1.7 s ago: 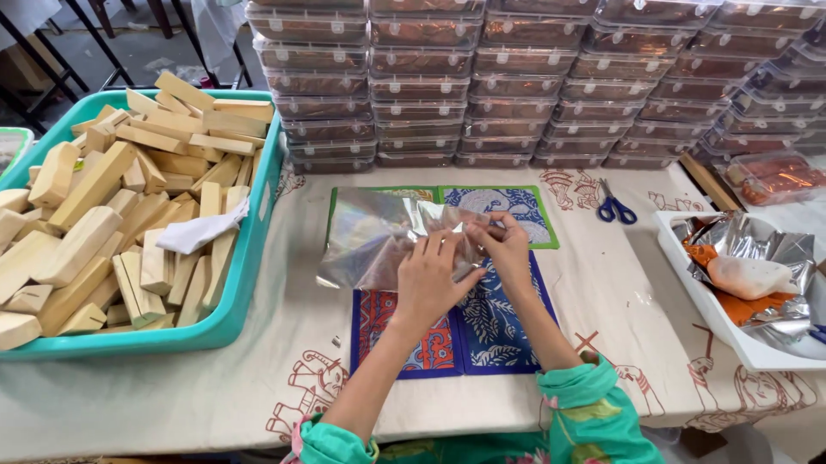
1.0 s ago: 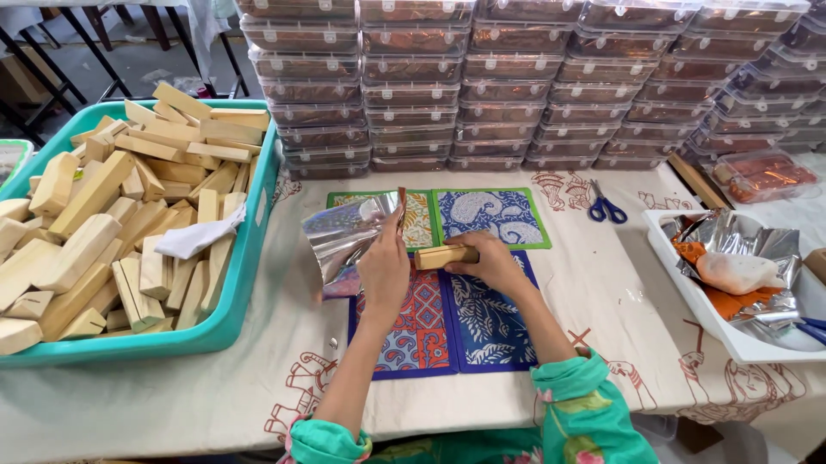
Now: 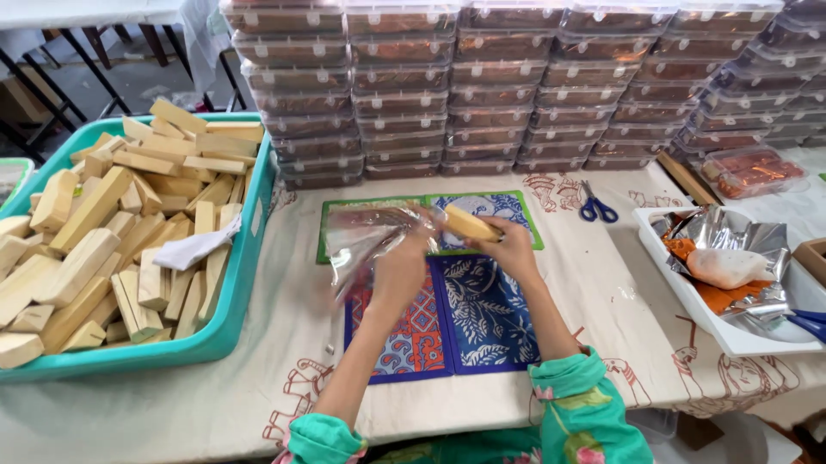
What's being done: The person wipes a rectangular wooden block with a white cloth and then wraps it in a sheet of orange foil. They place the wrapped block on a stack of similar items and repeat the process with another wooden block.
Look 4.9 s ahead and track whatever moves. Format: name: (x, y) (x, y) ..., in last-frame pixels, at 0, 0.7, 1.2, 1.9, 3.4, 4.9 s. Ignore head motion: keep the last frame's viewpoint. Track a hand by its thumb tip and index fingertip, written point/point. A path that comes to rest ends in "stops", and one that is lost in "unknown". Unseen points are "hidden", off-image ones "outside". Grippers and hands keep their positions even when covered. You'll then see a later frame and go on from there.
orange and silver foil sheet: (374, 240) (407, 238) (421, 230) (423, 241) (440, 246) (427, 237)
yellowish wooden block: (470, 226) (443, 261) (446, 263) (441, 259) (444, 260) hidden
left hand: (409, 242)/(418, 219) (447, 278)/(440, 231) (433, 286)/(431, 241) (432, 276)/(426, 247) (443, 299)/(436, 287) (431, 263)/(426, 252)
right hand: (464, 246)/(473, 220) (456, 277)/(444, 254) (456, 277)/(449, 258) (450, 275)/(446, 245) (452, 265)/(452, 245) (459, 252)/(457, 247)

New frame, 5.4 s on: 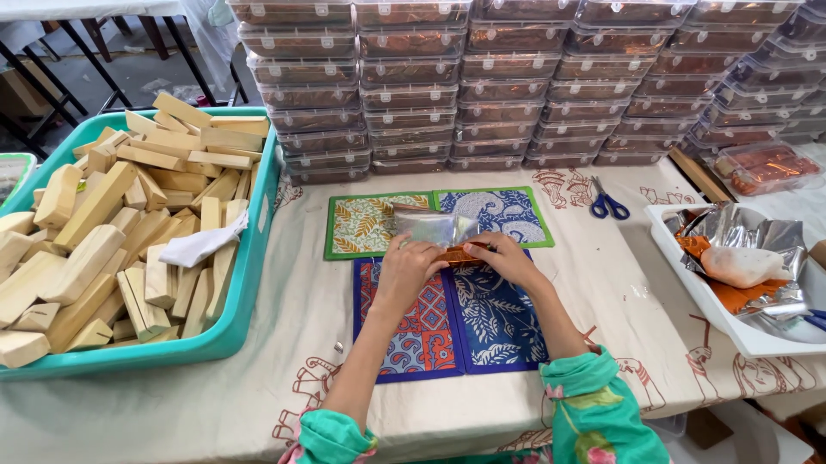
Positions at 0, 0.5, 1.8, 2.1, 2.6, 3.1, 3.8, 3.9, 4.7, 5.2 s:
left hand: (446, 265)/(442, 251) (443, 261)/(440, 247) (436, 261)/(429, 230) (430, 236)/(418, 219) (419, 225)/(390, 201) (430, 239)/(393, 196) (432, 242)/(399, 188) (432, 239)/(400, 185) (422, 238)/(426, 224) (437, 258)/(429, 221)
right hand: (467, 248)/(464, 246) (470, 238)/(469, 221) (460, 261)/(459, 230) (459, 260)/(460, 231) (458, 262)/(457, 231) (457, 262)/(456, 230) (463, 239)/(479, 205) (465, 241)/(482, 201) (457, 254)/(454, 223) (458, 245)/(456, 226)

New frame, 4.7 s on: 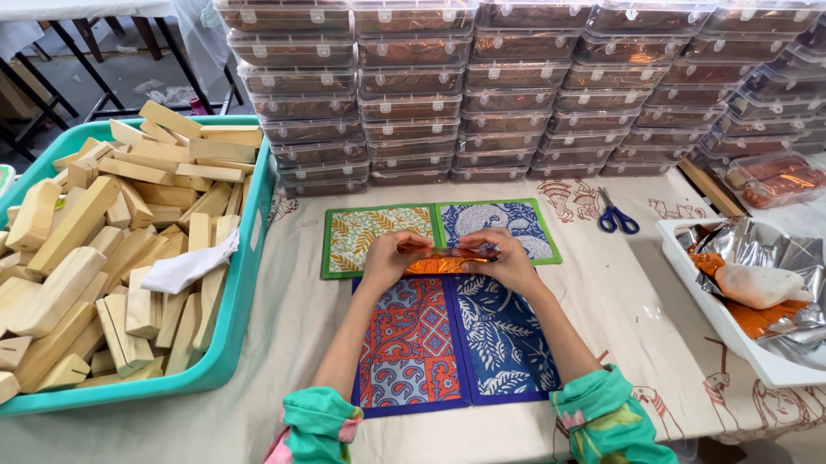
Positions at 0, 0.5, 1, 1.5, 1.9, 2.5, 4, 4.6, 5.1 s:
orange and silver foil sheet: (443, 260) (451, 256) (450, 254) (455, 255) (457, 259) (457, 259) (456, 191) (444, 185) (442, 183)
left hand: (428, 254)/(432, 239) (444, 277)/(436, 237) (435, 254)/(429, 247) (438, 246)/(434, 240) (441, 259)/(434, 249) (440, 253)/(433, 247) (442, 194)/(430, 199) (435, 203)/(420, 198) (426, 193)/(398, 193)
right hand: (464, 272)/(461, 239) (465, 262)/(463, 241) (470, 263)/(467, 240) (471, 255)/(470, 239) (473, 248)/(473, 238) (468, 264)/(467, 241) (465, 192)/(470, 194) stops

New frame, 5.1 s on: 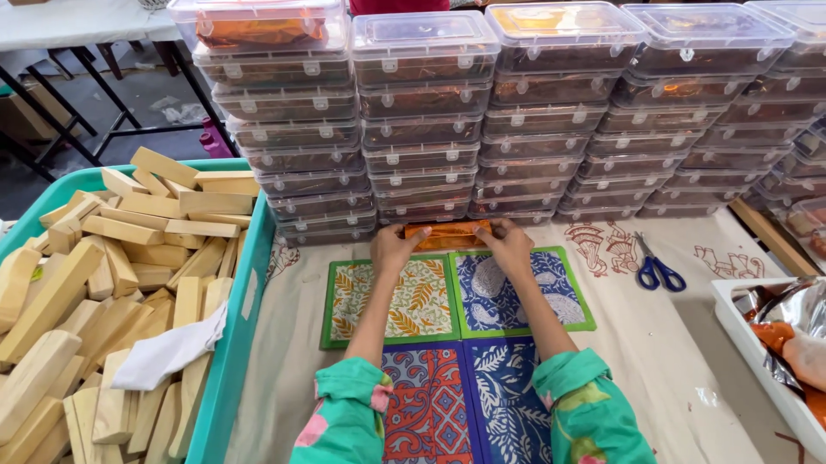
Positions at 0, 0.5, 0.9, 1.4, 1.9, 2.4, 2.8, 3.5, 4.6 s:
pale rounded wooden block: (31, 383) (31, 383) (31, 383) (31, 383) (31, 383) (49, 330) (58, 304) (314, 269) (146, 297)
left hand: (432, 232)/(403, 229) (416, 230)/(397, 233) (390, 226)/(387, 237) (459, 264)/(450, 270) (240, 217)/(229, 226) (126, 283)/(68, 277) (95, 309)/(68, 290) (304, 233)/(303, 201) (117, 276)/(68, 256)
right hand: (475, 229)/(486, 227) (470, 228)/(497, 222) (535, 214)/(527, 228) (439, 296)/(447, 274) (431, 307)/(445, 281) (429, 311)/(442, 284) (427, 313)/(440, 285) (428, 313)/(436, 290) (429, 320)/(438, 296)

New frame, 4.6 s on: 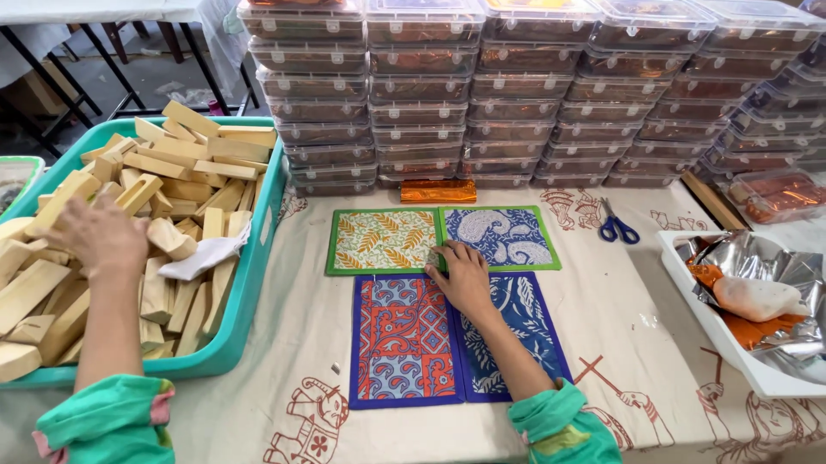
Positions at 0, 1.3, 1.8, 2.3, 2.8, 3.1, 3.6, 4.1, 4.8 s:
white cloth: (204, 256) (204, 256) (204, 256) (204, 256) (221, 252) (216, 249) (214, 267) stops
flat rectangular wooden block: (225, 169) (231, 168) (236, 158) (451, 251) (470, 242) stops
slim pale wooden block: (196, 318) (196, 318) (196, 318) (196, 318) (196, 318) (192, 321) (195, 320) (185, 303) (203, 325)
wooden block with a slit: (147, 333) (147, 333) (147, 333) (147, 333) (147, 333) (147, 333) (147, 333) (147, 333) (127, 317)
left hand: (144, 220)/(101, 198) (251, 179)/(253, 150) (251, 155)/(240, 147) (428, 211)/(429, 202) (210, 285)/(197, 273) (217, 294)/(198, 260) (205, 299)/(188, 262) (182, 246)/(181, 229) (166, 297)/(141, 269)
right hand: (427, 268)/(435, 248) (427, 268)/(437, 246) (427, 266)/(437, 247) (446, 242)/(429, 234) (484, 227)/(467, 227) stops

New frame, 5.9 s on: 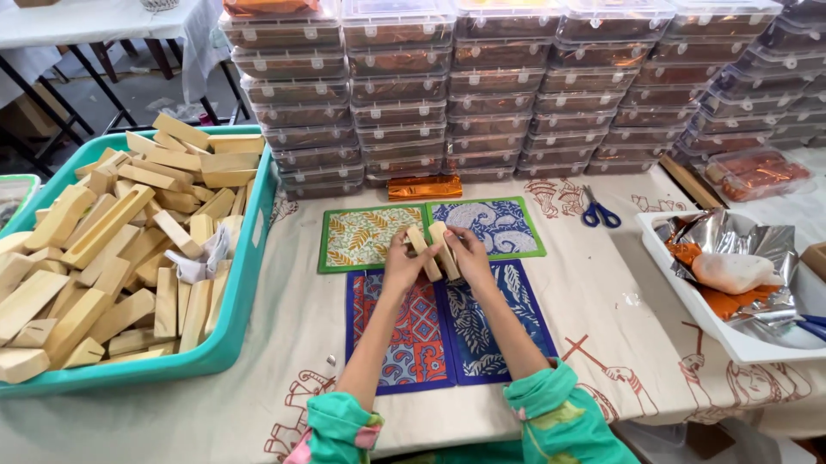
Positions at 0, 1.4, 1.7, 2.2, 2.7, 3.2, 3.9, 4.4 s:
white cloth: (200, 260) (200, 260) (200, 260) (304, 198) (446, 245) (447, 259) (450, 257) (470, 243)
flat rectangular wooden block: (444, 251) (447, 262) (445, 267) (449, 264) (458, 280) hidden hidden (447, 260)
left hand: (437, 245)/(412, 226) (430, 244)/(420, 232) (281, 207)/(284, 206) (302, 196)/(290, 174) (407, 235)/(397, 226) (407, 230)/(410, 230) (420, 239)/(422, 236) (458, 276)/(441, 248)
right hand: (448, 232)/(445, 230) (439, 245)/(445, 233) (437, 246)/(442, 231) (437, 238)/(437, 231) (452, 234)/(455, 221) (443, 267)/(448, 237) (450, 258)/(454, 233) (477, 229)/(471, 220)

